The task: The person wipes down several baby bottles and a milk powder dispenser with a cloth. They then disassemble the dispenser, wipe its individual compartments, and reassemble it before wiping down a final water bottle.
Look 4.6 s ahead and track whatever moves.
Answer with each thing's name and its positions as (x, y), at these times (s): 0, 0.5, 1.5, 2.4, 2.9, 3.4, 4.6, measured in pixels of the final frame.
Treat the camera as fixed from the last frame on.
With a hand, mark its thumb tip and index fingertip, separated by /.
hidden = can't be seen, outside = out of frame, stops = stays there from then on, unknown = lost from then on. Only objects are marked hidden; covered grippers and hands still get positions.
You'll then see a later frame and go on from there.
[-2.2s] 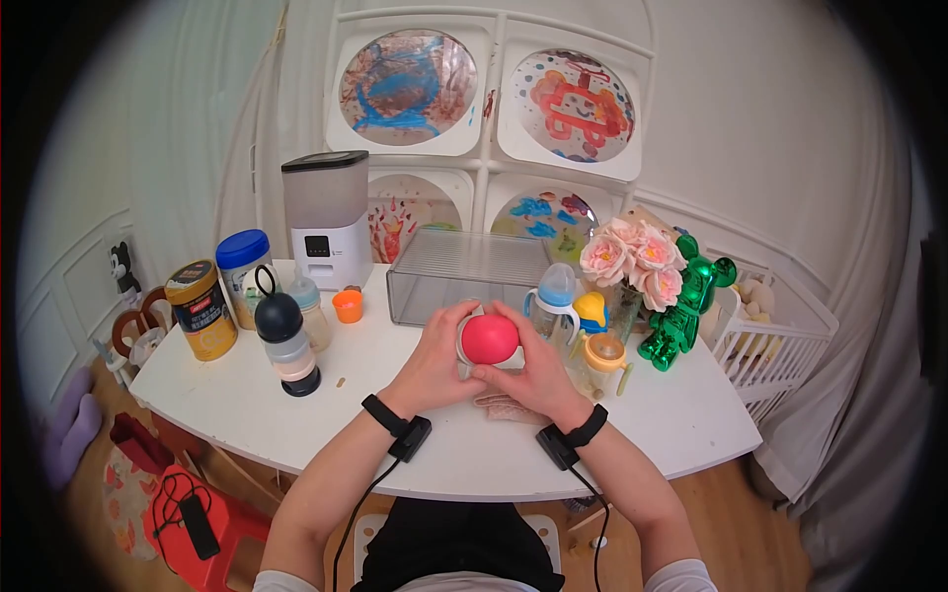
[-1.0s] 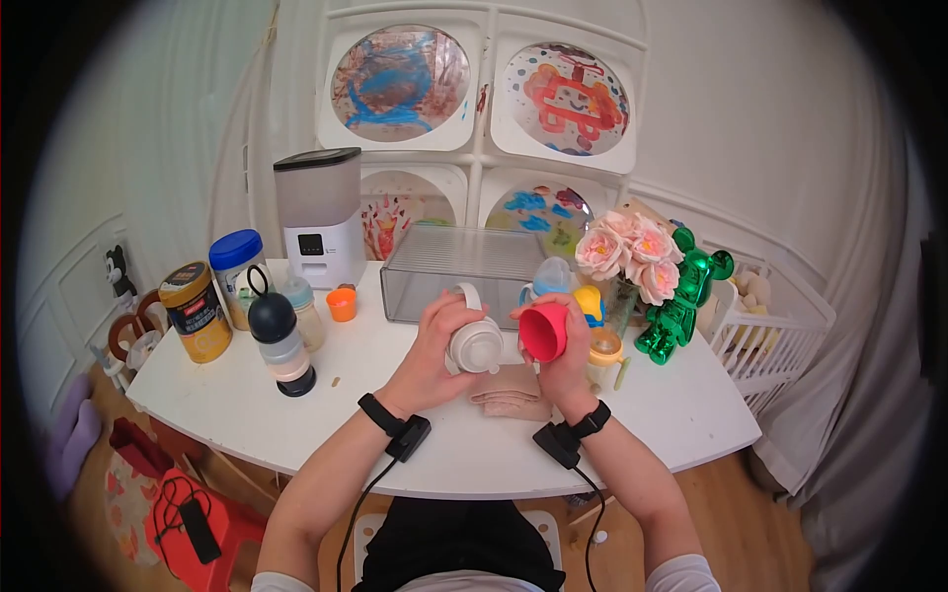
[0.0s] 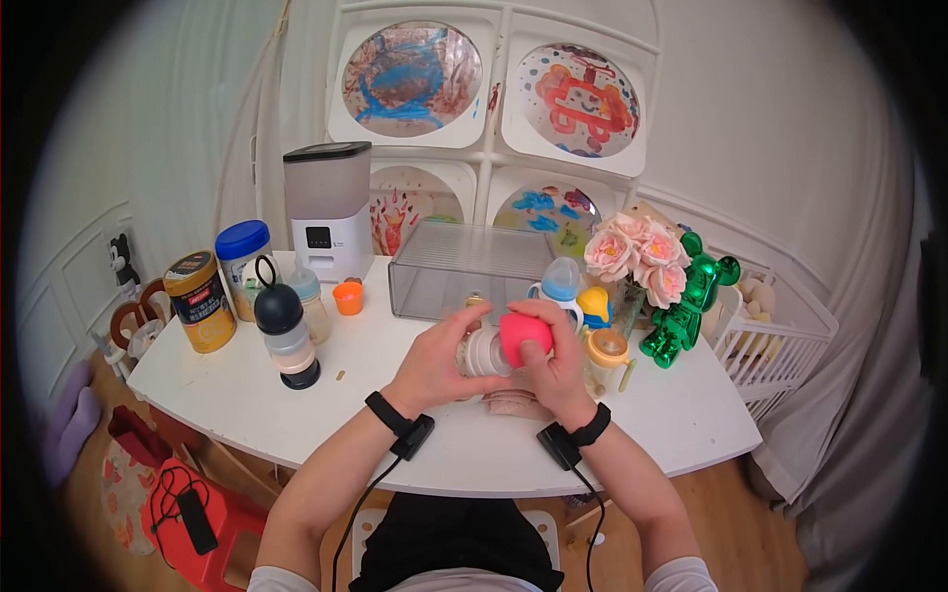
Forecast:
clear baby bottle with white handles: (478, 354) (474, 369) (429, 329) (463, 356) (465, 344) (445, 329) (446, 319)
pink bottle cap: (524, 339) (499, 342) (415, 275) (467, 298) (455, 285) (426, 287) (429, 266)
pale pink cloth: (512, 403) (512, 403) (512, 403) (501, 303) (486, 333) (479, 346) (491, 377)
left hand: (498, 377)/(484, 305) (472, 333)/(475, 302) (392, 279)/(433, 297) (464, 307)/(469, 307) (467, 307)/(473, 303) (436, 291)/(453, 298) (407, 276)/(459, 287)
right hand: (527, 333)/(529, 303) (491, 353)/(496, 313) (491, 368)/(490, 323) (519, 333)/(513, 291) (498, 359)/(483, 320) (496, 375)/(465, 351) (470, 379)/(492, 373)

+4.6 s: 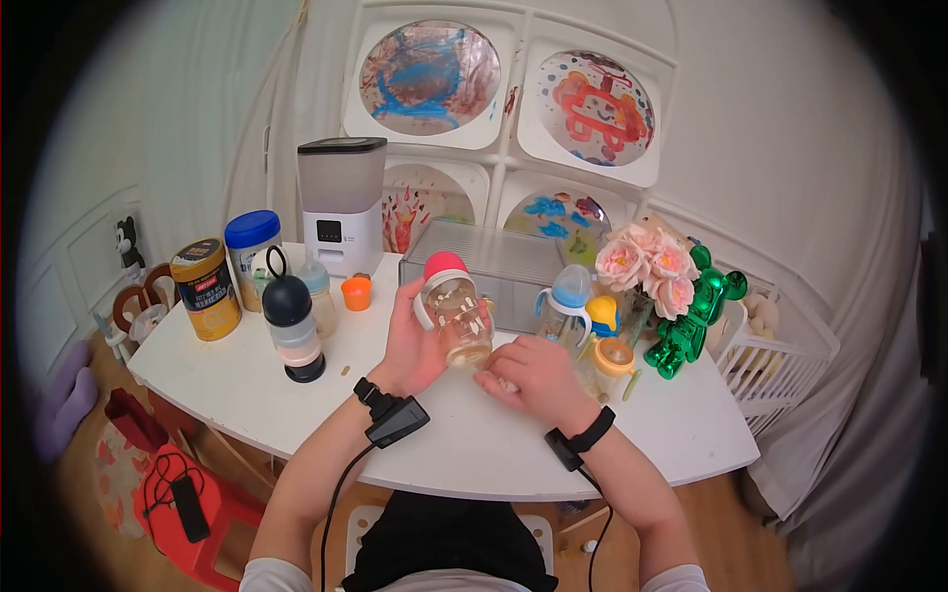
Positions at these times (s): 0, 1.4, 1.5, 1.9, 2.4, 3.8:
clear baby bottle with white handles: (458, 320) (460, 359) (460, 358) (465, 337) (465, 342) (463, 330)
pink bottle cap: (443, 266) (465, 283) (465, 282) (465, 273) (438, 279) (460, 272)
pale pink cloth: (502, 380) hidden hidden (579, 275) (480, 284) (541, 288)
left hand: (421, 276)/(472, 288) (391, 313)/(496, 283) (404, 314)/(493, 283) (438, 298)/(481, 297) (433, 295)/(458, 297) (451, 294)/(454, 274)
right hand: (478, 381)/(500, 376) (582, 590)/(596, 492) (550, 552)/(579, 483) (563, 252)/(569, 272) (478, 320)/(472, 280) (548, 309)/(545, 275)

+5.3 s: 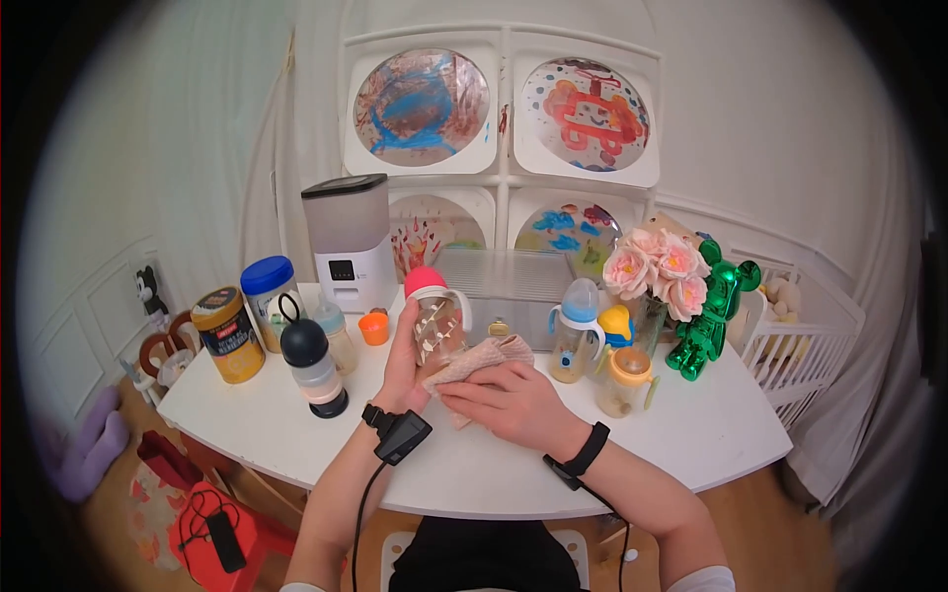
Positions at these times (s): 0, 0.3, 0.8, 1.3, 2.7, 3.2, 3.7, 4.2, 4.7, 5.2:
clear baby bottle with white handles: (438, 327) (435, 328) (464, 350) (451, 345) (485, 396) (489, 389) (490, 389) (454, 344) (436, 339) (450, 341)
pink bottle cap: (424, 280) (415, 275) (460, 296) (432, 296) (472, 335) (475, 333) (488, 332) (447, 314) (420, 320) (420, 293)
pale pink cloth: (477, 364) (503, 351) (507, 336) (491, 353) (501, 329) (505, 329) (513, 325) (477, 367) (476, 351) (496, 383)
left hand: (407, 298)/(440, 301) (402, 299)/(433, 296) (450, 316)/(465, 316) (432, 310)/(441, 312) (449, 331)/(483, 330) (439, 327)/(481, 338) (487, 352)/(484, 321) (423, 319)/(466, 325) (404, 321)/(442, 321) (409, 311)/(438, 304)
right hand: (481, 408)/(451, 397) (514, 371)/(496, 345) (508, 368)/(490, 332) (497, 383)/(478, 366) (505, 355)/(497, 316) (515, 350)/(504, 319) (514, 342)/(519, 298) (485, 398)/(456, 376) (481, 395)/(446, 378) (507, 383)/(492, 379)

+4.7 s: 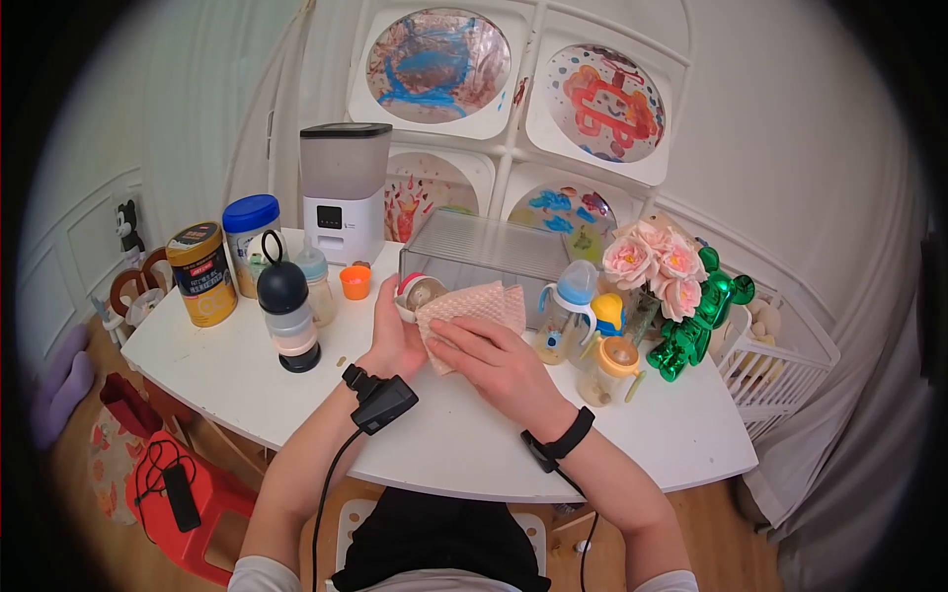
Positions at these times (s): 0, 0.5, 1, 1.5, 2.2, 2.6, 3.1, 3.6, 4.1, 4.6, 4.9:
clear baby bottle with white handles: (424, 300) (440, 304) (474, 355) (465, 341) (424, 295) (416, 284) (446, 295) (469, 318) (469, 305) (430, 286) (423, 293)
pink bottle cap: (410, 278) (416, 249) (491, 295) (464, 270) (402, 271) (382, 258) (412, 248) (465, 275) (456, 268) (409, 246) (405, 246)
pale pink cloth: (471, 318) (484, 355) (532, 293) (482, 314) (468, 320) (466, 322) (528, 306) (507, 305) (512, 317) (487, 306) (492, 310)
left hand: (393, 277)/(432, 283) (401, 267)/(433, 263) (478, 309)/(480, 284) (453, 292)/(467, 280) (395, 280)/(425, 275) (373, 267)/(404, 266) (439, 275)/(409, 254) (483, 321)/(453, 260) (475, 315)/(439, 249) (407, 256)/(433, 255) (394, 254)/(429, 263)
right hand: (469, 365)/(436, 342) (495, 357)/(480, 350) (528, 308)/(543, 265) (495, 343)/(477, 300) (486, 360)/(442, 322) (474, 363)/(430, 333) (537, 317)/(531, 282) (503, 326)/(502, 285) (507, 330)/(502, 299) (481, 358)/(453, 343) (478, 365)/(461, 355)

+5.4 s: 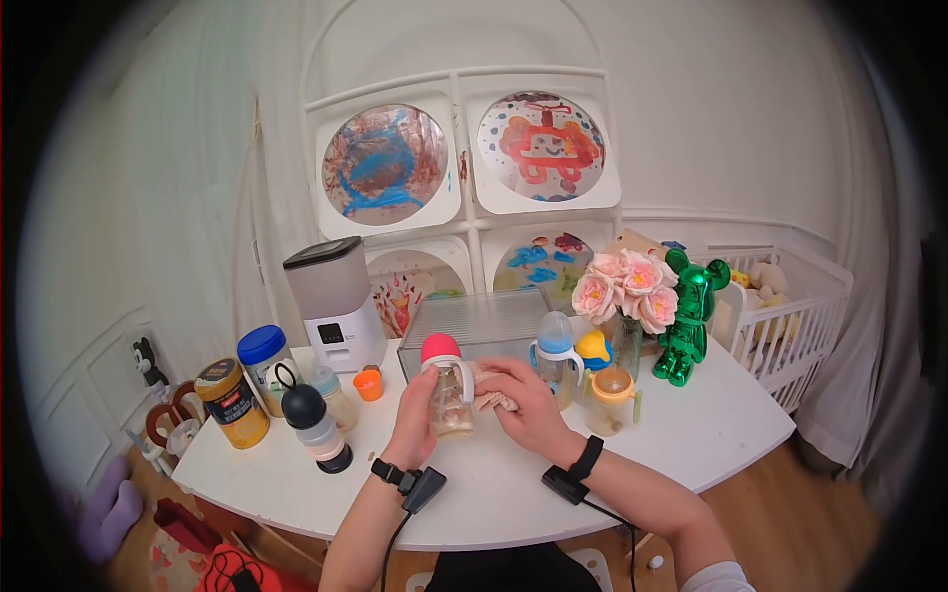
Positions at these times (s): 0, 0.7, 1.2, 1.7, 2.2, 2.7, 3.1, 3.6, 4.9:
clear baby bottle with white handles: (450, 395) (432, 395) (422, 378) (439, 394) (472, 405) (459, 415) (435, 377) (419, 380) (435, 387)
pink bottle cap: (440, 348) (424, 351) (426, 347) (428, 342) (456, 355) (436, 356) (437, 363) (413, 355) (422, 352)
pale pink cloth: (493, 394) (462, 408) (469, 393) (514, 373) (495, 362) (467, 394) (464, 393) (472, 395) (454, 420)
left hand: (430, 365)/(450, 365) (409, 366)/(438, 366) (394, 369)/(435, 370) (414, 365)/(435, 361) (453, 379)/(448, 354) (429, 371)/(460, 369) (404, 373)/(453, 371) (382, 378)/(418, 364) (400, 375)/(438, 373)
right hand: (498, 402)/(478, 389) (480, 430)/(467, 420) (470, 446)/(444, 436) (513, 376)/(501, 355) (499, 386)/(491, 350) (487, 418)/(463, 385) (471, 438)/(440, 432) (469, 444)/(450, 434) (474, 436)/(446, 419)

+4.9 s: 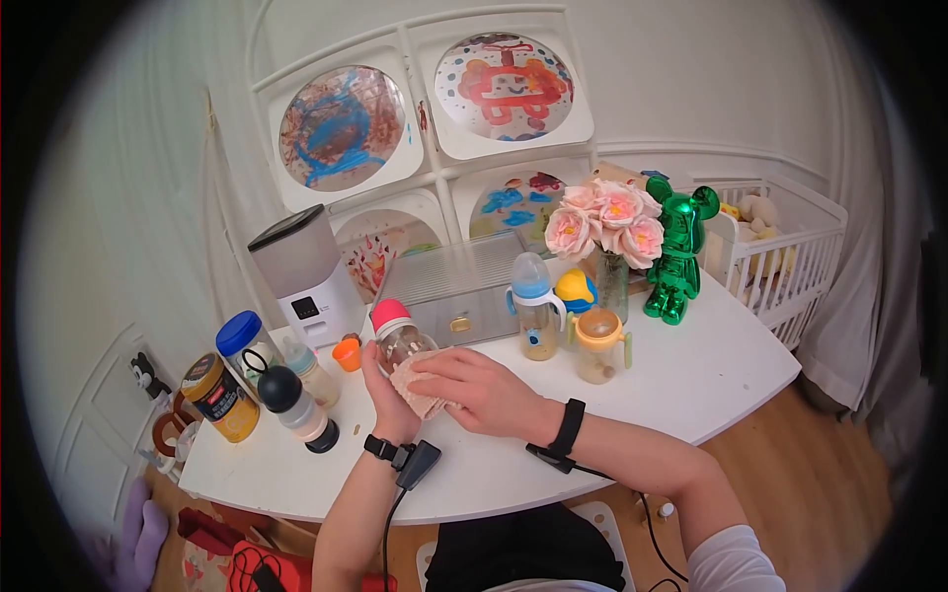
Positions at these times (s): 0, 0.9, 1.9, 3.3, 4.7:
clear baby bottle with white handles: (406, 349) (405, 354) (429, 362) (392, 350) (431, 376)
pink bottle cap: (388, 314) (375, 331) (413, 311) (372, 299) (415, 326)
pale pink cloth: (425, 383) (431, 392) (475, 361) (460, 359) (447, 359)
left hand: (367, 342)/(408, 333) (360, 350)/(399, 332) (420, 346)/(389, 310) (349, 332)/(379, 318) (400, 331)/(441, 337)
right hand: (449, 398)/(415, 383) (460, 404)/(430, 395) (478, 352)/(461, 327) (477, 371)/(457, 367) (463, 373)/(429, 359)

